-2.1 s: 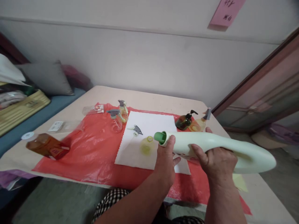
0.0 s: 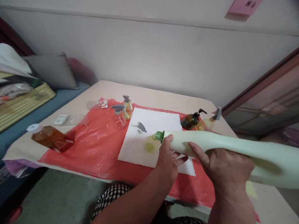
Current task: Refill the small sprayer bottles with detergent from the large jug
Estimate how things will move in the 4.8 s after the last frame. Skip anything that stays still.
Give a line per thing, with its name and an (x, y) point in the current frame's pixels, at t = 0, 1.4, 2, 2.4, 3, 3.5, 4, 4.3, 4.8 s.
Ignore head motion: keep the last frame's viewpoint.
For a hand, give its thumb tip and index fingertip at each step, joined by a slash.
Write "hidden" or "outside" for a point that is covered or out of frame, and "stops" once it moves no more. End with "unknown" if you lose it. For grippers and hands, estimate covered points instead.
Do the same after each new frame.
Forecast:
right hand: (189, 141)/(212, 137) (188, 142)/(212, 136) (189, 143)/(212, 147) (188, 142)/(211, 144) (189, 143)/(211, 148) (189, 142)/(211, 145) (189, 141)/(210, 141) (188, 142)/(211, 140) (188, 142)/(212, 144)

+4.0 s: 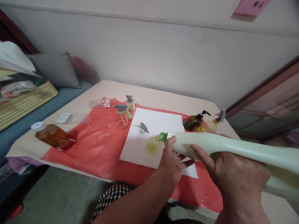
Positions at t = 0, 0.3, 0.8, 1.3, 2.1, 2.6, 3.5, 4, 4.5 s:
right hand: (193, 143)/(216, 144) (193, 144)/(216, 143) (193, 144)/(217, 146) (193, 144)/(217, 148) (193, 143)/(216, 146) (193, 144)/(218, 154) (193, 143)/(217, 153) (192, 144)/(216, 149) (193, 144)/(218, 149)

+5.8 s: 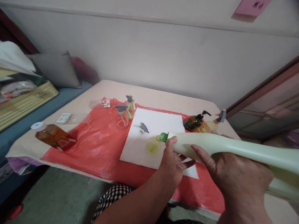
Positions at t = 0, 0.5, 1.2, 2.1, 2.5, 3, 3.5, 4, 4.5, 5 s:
right hand: (193, 145)/(219, 153) (194, 145)/(220, 155) (194, 145)/(220, 151) (193, 144)/(219, 151) (193, 145)/(219, 150) (193, 144)/(219, 150) (193, 145)/(219, 153) (193, 144)/(219, 152) (193, 144)/(220, 147) (194, 144)/(220, 146)

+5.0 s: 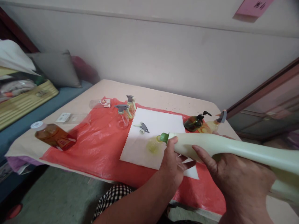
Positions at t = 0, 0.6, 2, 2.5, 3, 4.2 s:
right hand: (194, 145)/(220, 147) (194, 145)/(221, 144) (195, 145)/(221, 143) (194, 145)/(222, 143) (194, 144)/(222, 144) (193, 145)/(222, 140)

